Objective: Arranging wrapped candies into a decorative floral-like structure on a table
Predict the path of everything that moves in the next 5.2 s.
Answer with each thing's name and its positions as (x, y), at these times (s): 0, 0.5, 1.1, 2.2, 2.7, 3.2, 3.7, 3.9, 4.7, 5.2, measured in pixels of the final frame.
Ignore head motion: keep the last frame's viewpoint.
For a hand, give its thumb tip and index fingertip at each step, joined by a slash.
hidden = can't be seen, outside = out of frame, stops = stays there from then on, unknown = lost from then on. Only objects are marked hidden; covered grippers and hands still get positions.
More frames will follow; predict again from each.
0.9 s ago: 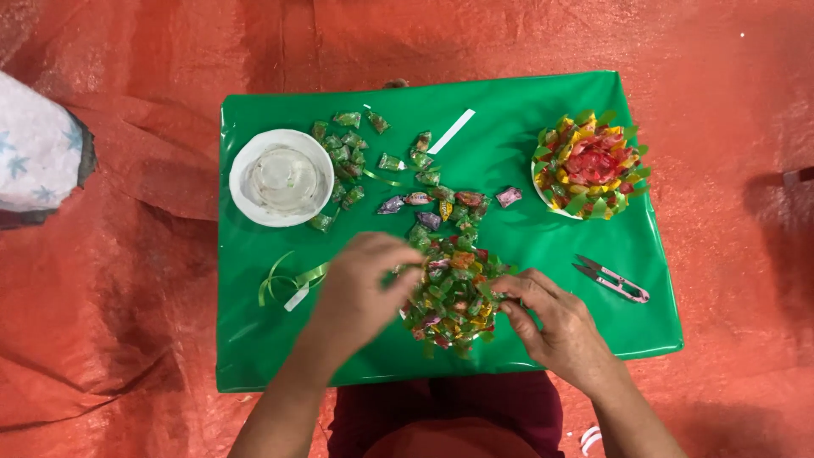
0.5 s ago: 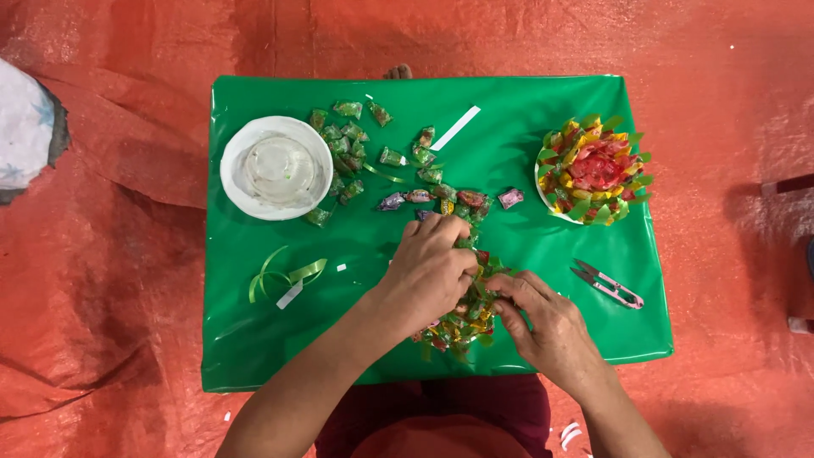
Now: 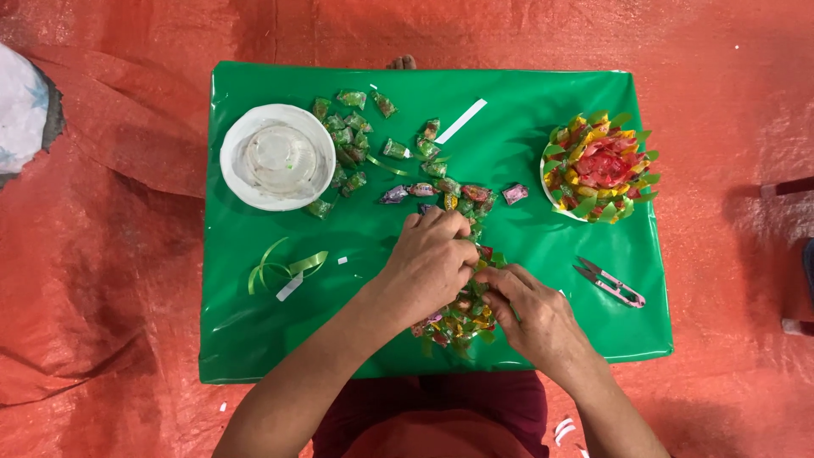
green wrapped candy: (319, 209) (319, 209) (319, 209) (319, 209) (319, 209) (319, 209) (342, 228) (354, 239) (403, 281) (444, 294)
left hand: (473, 265)/(469, 266) (470, 266)/(471, 264) (472, 267)/(468, 270) (376, 295)/(365, 257) (379, 327)/(367, 285) (353, 293)/(356, 278) (323, 226)/(324, 202) (333, 234)/(333, 218) (402, 301)/(386, 246) (436, 303)/(439, 277)
right hand: (485, 297)/(473, 279) (482, 300)/(485, 289) (479, 292)/(483, 288) (538, 333)/(542, 292) (538, 304)/(546, 258) (574, 323)/(581, 298) (557, 319)/(547, 314) (554, 321)/(548, 311) (551, 324)/(540, 317) (551, 327)/(536, 321)

